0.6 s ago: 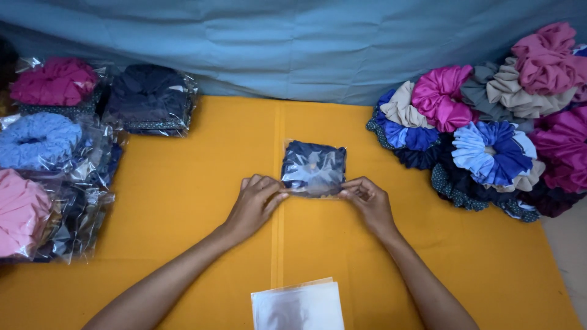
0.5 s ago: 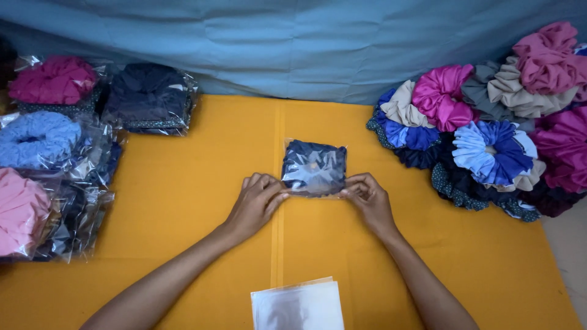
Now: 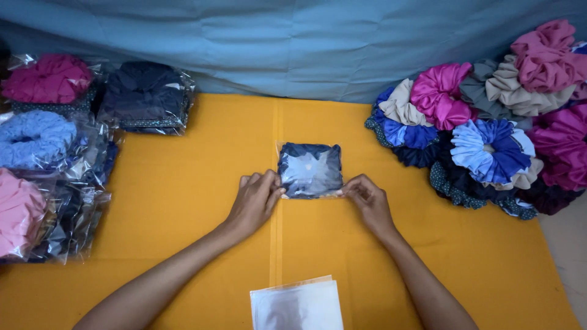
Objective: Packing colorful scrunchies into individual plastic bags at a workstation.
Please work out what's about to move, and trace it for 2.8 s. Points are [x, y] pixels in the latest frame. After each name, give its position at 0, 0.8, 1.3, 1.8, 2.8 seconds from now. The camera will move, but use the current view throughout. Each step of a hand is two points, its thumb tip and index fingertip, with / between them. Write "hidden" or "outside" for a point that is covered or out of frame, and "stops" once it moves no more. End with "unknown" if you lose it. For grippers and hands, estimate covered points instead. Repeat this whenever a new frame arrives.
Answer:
left hand: [284, 192]/[278, 187] [277, 201]/[287, 179] [282, 167]/[280, 157] [282, 162]/[270, 146] [301, 178]/[294, 148]
right hand: [345, 191]/[346, 188] [332, 207]/[332, 178] [339, 169]/[337, 161] [330, 161]/[334, 159] [327, 162]/[328, 157]

